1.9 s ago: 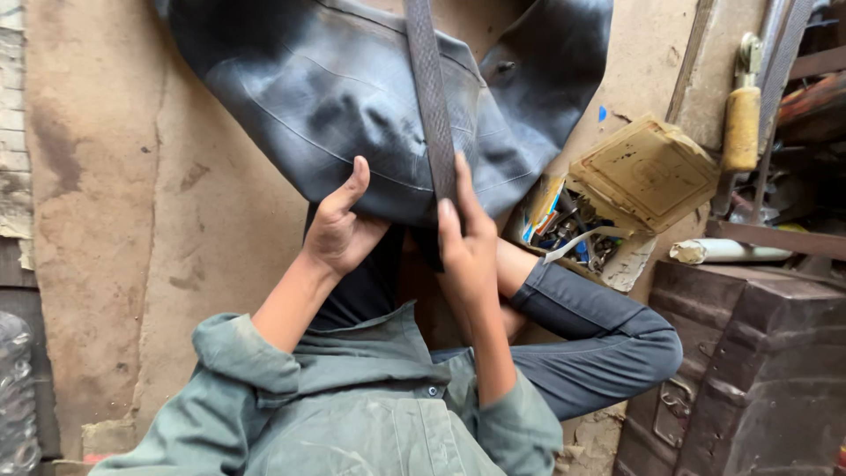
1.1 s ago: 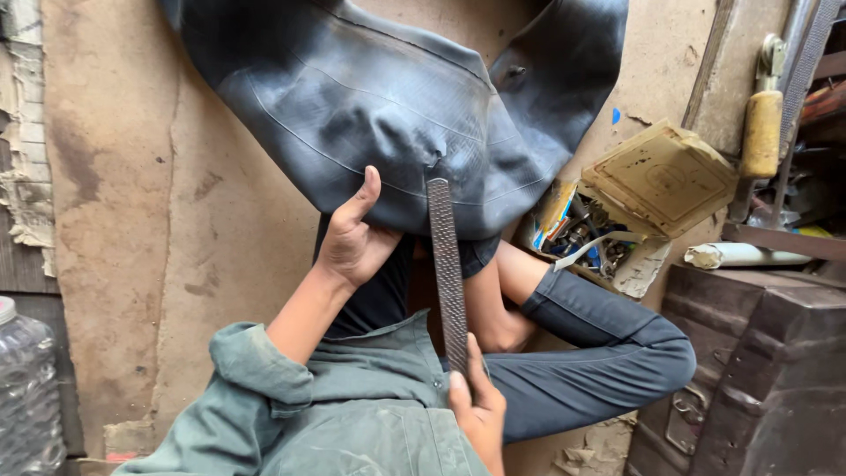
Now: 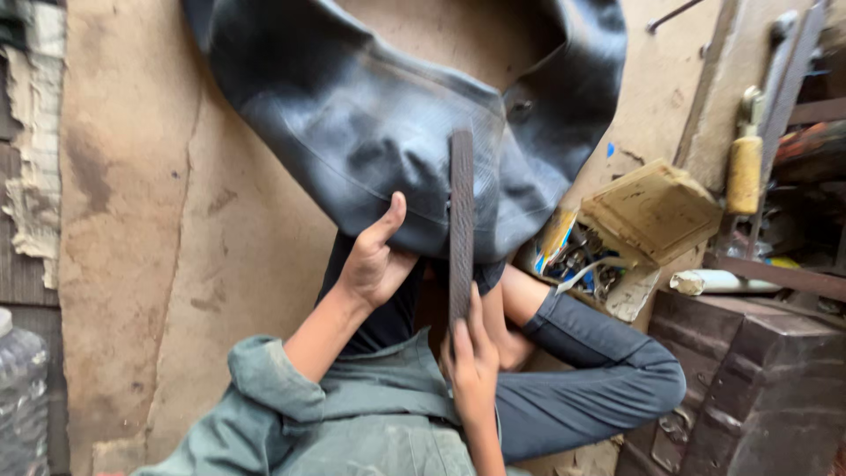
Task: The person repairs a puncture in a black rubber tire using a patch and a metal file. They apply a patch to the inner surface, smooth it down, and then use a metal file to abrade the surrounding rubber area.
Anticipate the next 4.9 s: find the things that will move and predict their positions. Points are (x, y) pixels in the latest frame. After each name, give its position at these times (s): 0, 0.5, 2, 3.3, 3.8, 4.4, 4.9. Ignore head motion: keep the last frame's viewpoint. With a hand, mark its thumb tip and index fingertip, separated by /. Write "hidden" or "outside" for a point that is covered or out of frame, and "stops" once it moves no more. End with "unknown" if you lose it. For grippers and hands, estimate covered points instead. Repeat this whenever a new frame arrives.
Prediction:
black rubber inner tube: (416, 132) (419, 127) (441, 121) (445, 123) (442, 122) (438, 115) (433, 125)
long metal rasp file: (460, 245) (472, 135) (469, 275) (488, 271) (469, 281) (454, 287) (464, 231)
right hand: (457, 318)/(470, 278) (474, 263)/(489, 220) (480, 364)/(485, 326) (499, 354)/(501, 311) (483, 365)/(487, 321) (463, 367)/(476, 327) (460, 313)/(472, 274)

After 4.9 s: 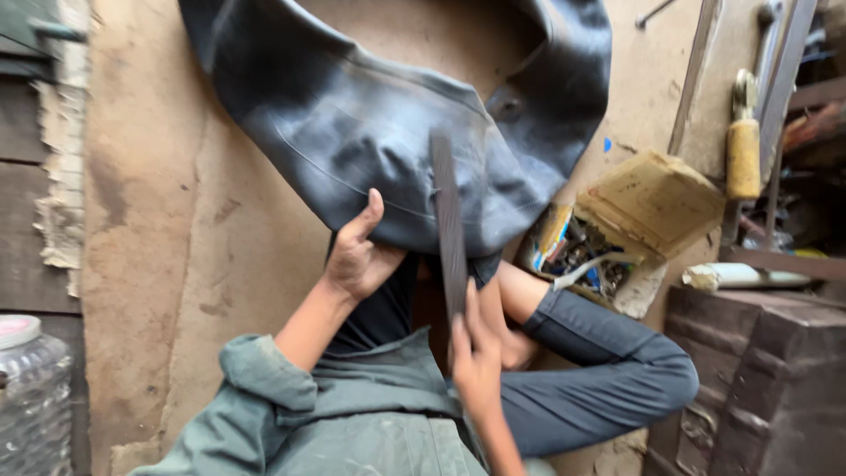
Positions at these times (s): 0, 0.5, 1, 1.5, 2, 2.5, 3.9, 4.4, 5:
black rubber inner tube: (403, 135) (401, 133) (401, 141) (389, 140) (372, 152) (356, 148) (398, 130) (416, 123) (418, 126)
long metal rasp file: (452, 241) (442, 155) (491, 280) (445, 151) (448, 157) (467, 244) (512, 270) (531, 252) (626, 319)
left hand: (372, 191)/(407, 186) (369, 189)/(407, 184) (366, 194)/(406, 184) (371, 196)/(412, 189) (385, 205)/(420, 201) (390, 205)/(421, 191) (433, 256)/(401, 205) (435, 246)/(430, 145) (401, 186)/(407, 139)
right hand: (452, 322)/(462, 283) (470, 246)/(475, 206) (504, 375)/(511, 336) (459, 231)/(468, 189) (449, 249)/(464, 208) (451, 317)/(480, 277) (512, 346)/(497, 335) (531, 269)/(496, 258) (638, 304)/(573, 243)

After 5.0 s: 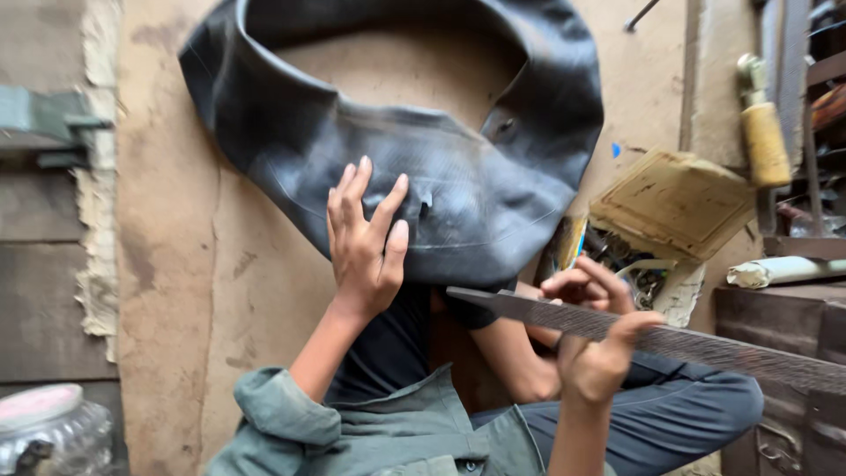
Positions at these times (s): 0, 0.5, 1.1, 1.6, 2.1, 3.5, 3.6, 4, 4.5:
black rubber inner tube: (410, 169) (422, 161) (414, 168) (407, 177) (398, 179) stops
long metal rasp file: (648, 337) (581, 249) (572, 259) (561, 269) (553, 267) (532, 273) (528, 275) (537, 271) (538, 270)
left hand: (403, 226)/(404, 182) (411, 227)/(406, 206) (417, 223)/(414, 218) (413, 230)/(417, 196) (412, 229)/(425, 197) (419, 219)/(413, 195) stops
right hand: (657, 320)/(581, 263) (595, 229)/(538, 221) (586, 234)/(540, 239) (592, 255)/(548, 246) (575, 248)/(534, 243) (551, 259)/(524, 247) (540, 257)/(517, 247) (555, 259)/(532, 246) (553, 252)/(527, 239)

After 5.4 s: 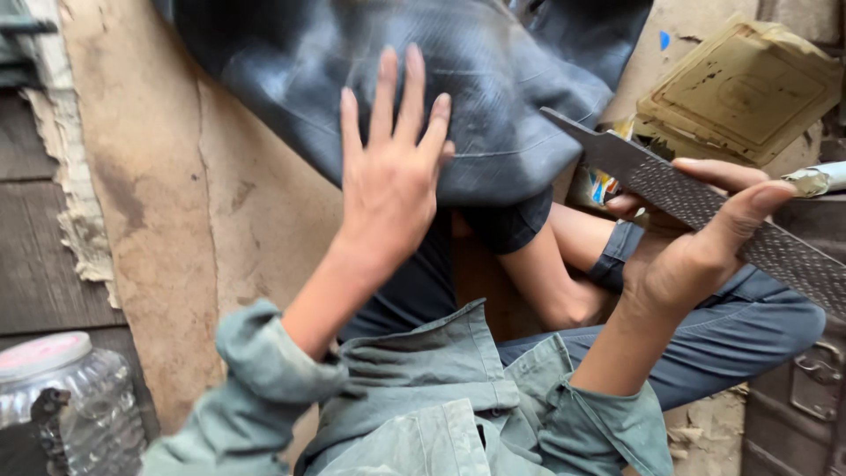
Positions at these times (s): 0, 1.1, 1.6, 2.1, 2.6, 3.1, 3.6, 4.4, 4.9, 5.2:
black rubber inner tube: (443, 53) (417, 7) (414, 29) (400, 34) (399, 47) (404, 40) (406, 29) (411, 25) (415, 15) (414, 9)
long metal rasp file: (701, 209) (767, 232) (802, 163) (489, 204) (472, 211) (519, 225) (565, 224) (557, 280) (717, 270) (706, 121)
left hand: (449, 149)/(444, 105) (518, 167)/(446, 19) (446, 168)/(430, 5) (412, 123)/(415, 55) (412, 131)/(433, 55) (422, 159)/(433, 50) (440, 162)/(448, 84) (468, 142)/(432, 65) (487, 151)/(453, 74) (494, 123)/(454, 70)
right hand: (774, 213)/(693, 187) (816, 201)/(717, 172) (663, 219)/(648, 206) (486, 237)/(498, 181) (476, 251)/(494, 202) (492, 241)/(532, 187) (541, 255)/(589, 191) (547, 306)/(567, 260) (744, 258)/(709, 262) (844, 97)/(813, 126)

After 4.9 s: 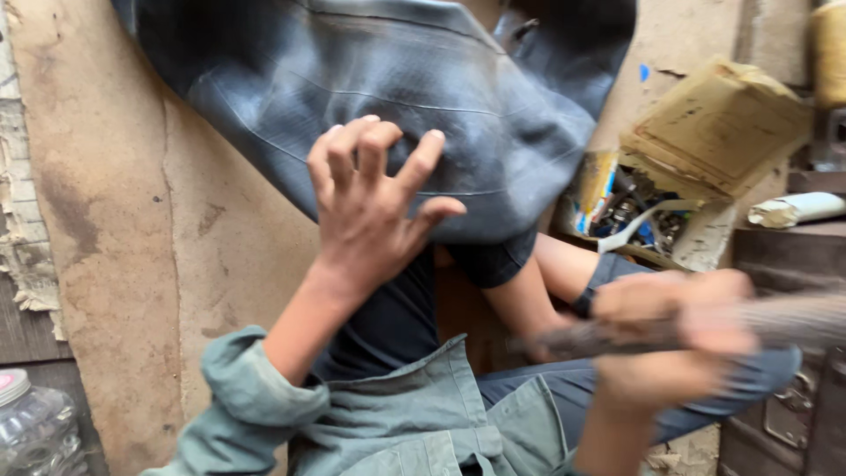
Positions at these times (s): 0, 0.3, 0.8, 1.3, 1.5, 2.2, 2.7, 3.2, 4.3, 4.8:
black rubber inner tube: (397, 79) (395, 73) (391, 67) (392, 64) (385, 77) (381, 89) (394, 102) (389, 97) (376, 87) (374, 91)
long metal rasp file: (701, 328) (681, 178) (613, 112) (611, 107) (573, 92) (580, 96) (570, 64) (568, 66) (567, 98) (578, 96)
left hand: (471, 207)/(435, 133) (477, 181)/(436, 129) (462, 165)/(425, 117) (447, 156)/(425, 114) (438, 157)/(420, 117) (446, 168)/(426, 131) (442, 174)/(423, 136) (447, 174)/(423, 137) (433, 158)/(415, 121) (431, 160)/(411, 127)
right hand: (726, 317)/(692, 319) (809, 162)/(783, 188) (745, 62)/(719, 137) (764, 74)/(713, 127) (674, 43)/(643, 82) (798, 3)/(678, 80) outside/(641, 15) outside (603, 66)/(599, 47) (573, 96)/(580, 73)

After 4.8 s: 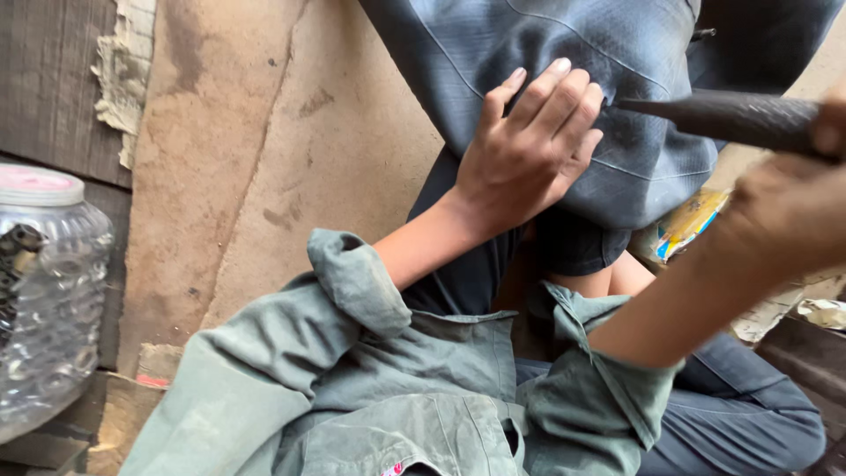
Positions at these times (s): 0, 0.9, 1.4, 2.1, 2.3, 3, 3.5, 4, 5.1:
black rubber inner tube: (582, 40) (650, 44) (676, 55) (687, 25) outside (776, 18) (711, 65) (571, 9) outside
long metal rasp file: (787, 126) (620, 384) (623, 379) (624, 365) (616, 352) (618, 333) (606, 368) (595, 340) (595, 340)
left hand: (598, 133)/(603, 91) (627, 195)/(617, 114) (648, 204)/(650, 42) (582, 224)/(629, 125) (605, 64)/(663, 13) outside (546, 32)/outside (490, 22)/outside (538, 59)/outside
right hand: (786, 123)/(800, 103) (580, 355)/(608, 352) (590, 345)/(610, 353) (578, 340)/(612, 329) (576, 335)/(612, 324) (584, 331)/(622, 328) (587, 348)/(613, 354) (720, 130)/(737, 135) (717, 32)/outside

